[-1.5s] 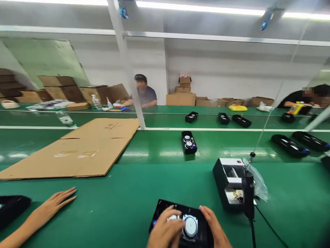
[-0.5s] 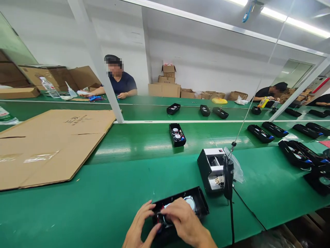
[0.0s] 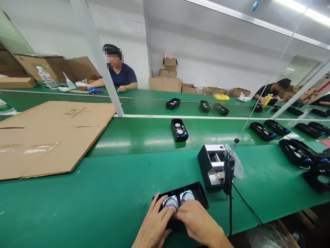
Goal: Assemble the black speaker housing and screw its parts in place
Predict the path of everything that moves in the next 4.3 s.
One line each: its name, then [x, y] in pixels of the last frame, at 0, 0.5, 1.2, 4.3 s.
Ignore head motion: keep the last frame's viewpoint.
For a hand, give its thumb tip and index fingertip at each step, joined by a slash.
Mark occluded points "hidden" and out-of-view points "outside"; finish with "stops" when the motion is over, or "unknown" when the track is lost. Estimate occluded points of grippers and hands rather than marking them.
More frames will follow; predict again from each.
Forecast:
black speaker housing: [180, 205] [180, 209] [179, 192] [178, 202]
black electric screwdriver: [228, 174] [228, 174] [228, 174] [222, 208]
left hand: [161, 227]/[175, 212] [163, 227]/[175, 217] [170, 206]/[168, 190] [169, 213]/[172, 209]
right hand: [184, 220]/[175, 221] [184, 227]/[178, 227] [174, 206]/[172, 193] [211, 190]/[218, 180]

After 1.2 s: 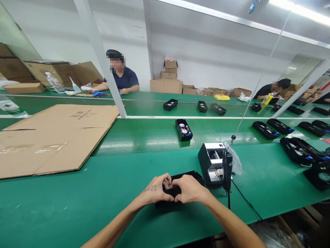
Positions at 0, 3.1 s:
black speaker housing: [179, 188] [178, 197]
black electric screwdriver: [227, 169] [217, 196]
left hand: [171, 201]/[169, 186] [170, 208]/[173, 204]
right hand: [175, 201]/[173, 189] [209, 183]/[216, 174]

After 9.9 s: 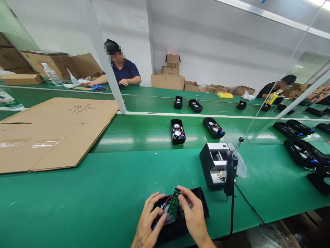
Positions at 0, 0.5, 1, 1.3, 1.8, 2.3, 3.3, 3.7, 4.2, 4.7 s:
black speaker housing: [179, 214] [180, 213] [182, 213] [182, 209] [178, 196] [178, 196] [182, 200] [180, 211] [182, 202] [182, 204]
black electric screwdriver: [230, 174] [230, 174] [230, 174] [230, 174] [230, 174] [230, 174] [230, 174] [238, 170] [273, 177] [254, 174]
left hand: [162, 213]/[164, 216] [170, 237]/[174, 224] [163, 233]/[172, 223] [162, 232]/[174, 221] [171, 211]/[163, 201] [170, 212]/[162, 201] [172, 224]/[168, 214] [172, 227]/[169, 225] [171, 213]/[173, 215] [177, 222]/[175, 216]
right hand: [179, 195]/[175, 189] [183, 229]/[177, 233] [184, 237]/[177, 234] [186, 234]/[176, 229] [174, 210]/[171, 198] [174, 213]/[172, 198] [179, 211]/[172, 195] [231, 173]/[236, 171] [252, 166]/[258, 166] [235, 168]/[241, 165]

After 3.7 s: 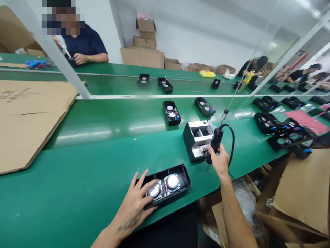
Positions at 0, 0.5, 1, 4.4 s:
black speaker housing: [164, 187] [166, 180] [166, 182] [163, 183]
black electric screwdriver: [215, 143] [241, 145] [226, 144] [216, 136]
left hand: [157, 202]/[154, 201] [155, 191]/[158, 193] [162, 197]/[159, 193] [163, 194]/[163, 190]
right hand: [208, 147]/[213, 145] [226, 138]/[231, 138] [211, 142]/[216, 139] [204, 141]/[209, 137]

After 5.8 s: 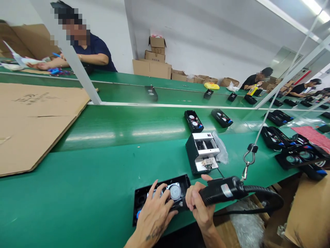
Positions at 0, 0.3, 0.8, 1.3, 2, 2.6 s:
black electric screwdriver: [214, 193] [221, 195] [217, 198] [211, 202] [230, 206] [227, 209]
left hand: [178, 211]/[173, 204] [178, 206]/[177, 210] [175, 211]/[173, 207] [176, 211]/[173, 206] [178, 206]/[177, 209] [177, 207]/[178, 211]
right hand: [195, 191]/[202, 181] [200, 193]/[210, 181] [195, 192]/[203, 182] [187, 196]/[196, 186] [202, 200]/[212, 187] [198, 201]/[208, 188]

